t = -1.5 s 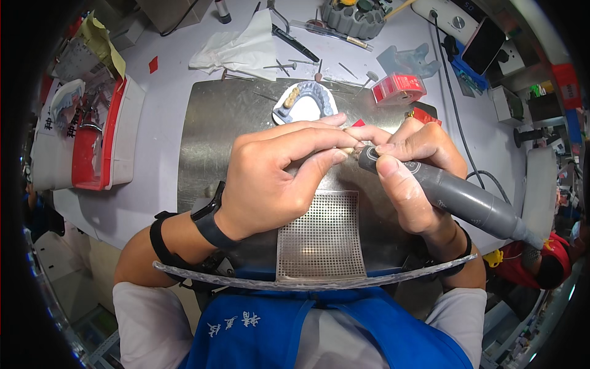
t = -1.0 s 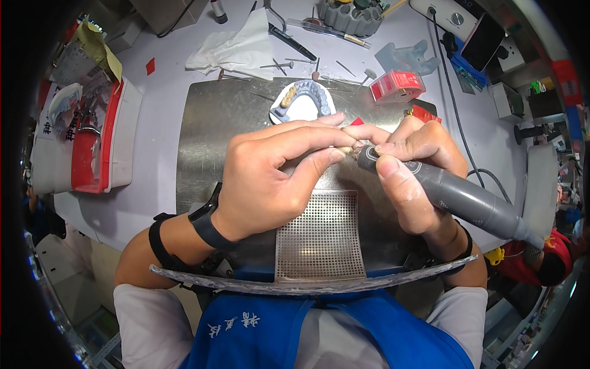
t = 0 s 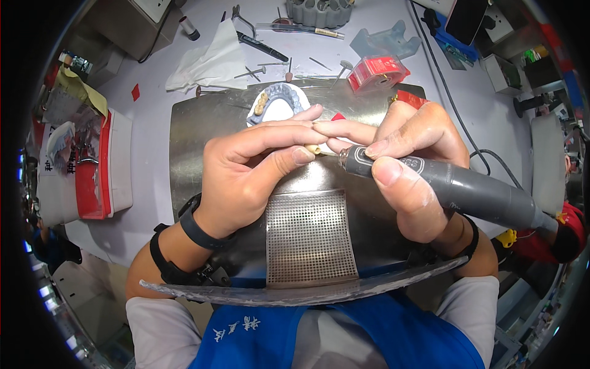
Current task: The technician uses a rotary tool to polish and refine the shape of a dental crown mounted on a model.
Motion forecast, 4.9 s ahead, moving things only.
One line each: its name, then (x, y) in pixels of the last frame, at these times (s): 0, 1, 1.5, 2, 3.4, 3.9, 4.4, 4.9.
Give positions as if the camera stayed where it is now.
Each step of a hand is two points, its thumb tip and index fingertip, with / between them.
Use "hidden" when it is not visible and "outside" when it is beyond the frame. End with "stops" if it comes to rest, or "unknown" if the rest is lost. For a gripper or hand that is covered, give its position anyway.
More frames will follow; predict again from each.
gray rotary handpiece: (447, 186) (435, 186) (435, 182) (438, 180) (443, 179) (440, 183) (440, 183) (441, 159)
right hand: (382, 168)/(384, 152) (362, 162)/(365, 155) (360, 162)/(369, 156) (356, 166)/(366, 156) (361, 166)/(370, 160) (363, 165)/(370, 157) (363, 160)/(371, 157) (362, 141)/(370, 146)

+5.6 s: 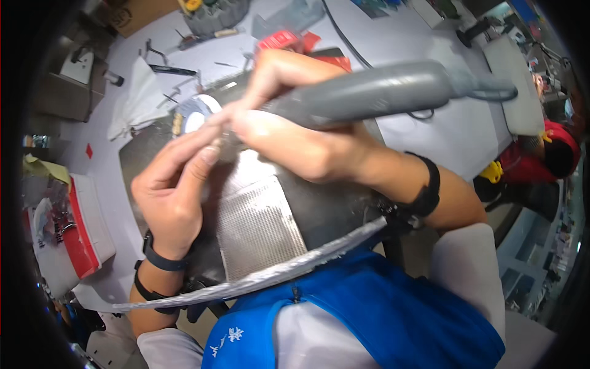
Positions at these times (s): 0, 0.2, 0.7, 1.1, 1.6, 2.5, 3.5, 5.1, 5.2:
gray rotary handpiece: (355, 96) (372, 76) (357, 78) (348, 85) (346, 110) (355, 147) (354, 136) (348, 111) (350, 113)
small tooth-colored dental crown: (218, 143) (215, 141) (195, 143) (199, 145) (213, 140) (230, 145) (239, 144) hidden hidden
left hand: (207, 153)/(211, 129) (208, 154)/(210, 131) (188, 154)/(188, 129) (192, 156)/(194, 138) (205, 152)/(207, 135) (218, 154)/(221, 137) (232, 151)/(232, 135) (247, 140)/(242, 124) (247, 141)/(243, 125)
right hand: (246, 126)/(261, 124) (303, 73)/(304, 78) (289, 78)/(289, 81) (285, 86)/(287, 89) (278, 112)/(276, 100) (256, 152)/(258, 141) (258, 143)/(265, 138) (280, 118)/(295, 112) (281, 118)/(297, 113)

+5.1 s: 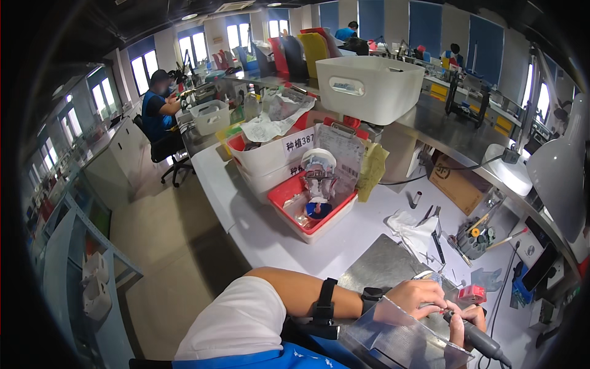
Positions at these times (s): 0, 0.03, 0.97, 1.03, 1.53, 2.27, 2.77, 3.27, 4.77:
gray rotary handpiece: (474, 335) (473, 336) (473, 336) (473, 337) (472, 336) (469, 344) (456, 328) (454, 308) (448, 314)
left hand: (434, 312)/(442, 305) (434, 312)/(442, 305) (435, 312)/(441, 305) (435, 312)/(442, 305) (437, 311)/(443, 304) (431, 312)/(440, 307) (415, 293)/(423, 291) (446, 308)/(456, 302) (431, 290)/(440, 282)
right hand: (457, 318)/(460, 321) (457, 318)/(460, 321) (456, 317)/(459, 321) (456, 317)/(459, 321) (456, 317)/(458, 320) (448, 321)/(448, 321) (439, 311)/(440, 310) (445, 301)/(451, 304) (438, 306)/(444, 308)

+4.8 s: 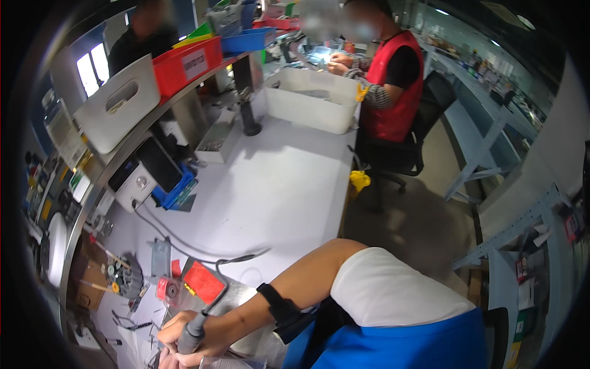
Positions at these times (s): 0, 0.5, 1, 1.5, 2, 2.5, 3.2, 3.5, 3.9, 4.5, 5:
gray rotary handpiece: (190, 338) (195, 336) (189, 303) (192, 311) (193, 311) (191, 313) (193, 315) (194, 316) (193, 316) (196, 315) (197, 320)
left hand: (179, 343)/(171, 327) (178, 361)/(170, 345) (182, 365)/(169, 354) (184, 365)/(175, 356) (183, 365)/(174, 357) (186, 366)/(175, 356) (179, 364)/(174, 357) (183, 366)/(176, 358) (182, 364)/(176, 357) stops
right hand: (184, 358)/(184, 347) (187, 359)/(186, 349) (166, 337)/(169, 331) (167, 341)/(168, 335) (168, 341)/(169, 336) (176, 351)/(175, 347) (181, 355)/(179, 349) (179, 354)/(179, 348) (180, 355)/(180, 348) (176, 353)/(176, 347) (175, 357)/(173, 348)

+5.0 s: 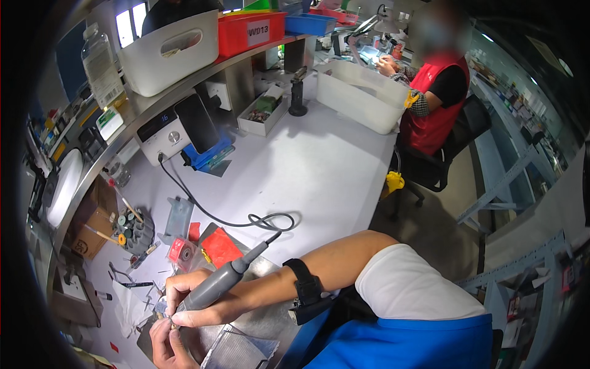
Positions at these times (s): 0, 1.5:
gray rotary handpiece: (213, 287) (224, 311)
right hand: (180, 323)/(178, 313) (191, 330)/(188, 320)

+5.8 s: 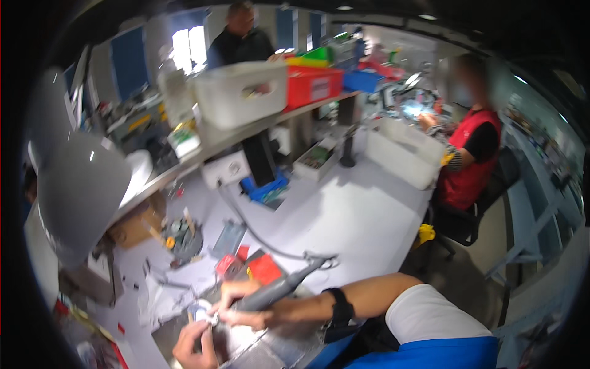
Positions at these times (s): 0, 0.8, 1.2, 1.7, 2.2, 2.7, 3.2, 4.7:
gray rotary handpiece: (267, 295) (270, 288) (265, 297) (264, 301) (276, 302) (268, 312) (267, 309) (230, 233)
small tooth-colored dental crown: hidden (218, 320) (219, 320) (218, 323) (220, 322) hidden hidden (205, 326)
left hand: (205, 332)/(206, 325) (212, 324)/(220, 311) (212, 326)/(220, 312) (214, 327)/(220, 313) (219, 327)/(220, 317) (213, 333)/(215, 327) (219, 330)/(220, 324) (208, 330)/(198, 316)
right hand: (224, 316)/(228, 316) (238, 302)/(235, 297) (237, 310)/(230, 303) (237, 313)/(231, 309) (237, 318)/(236, 313) (228, 328)/(226, 321) (232, 327)/(227, 320) (235, 224)/(243, 228)

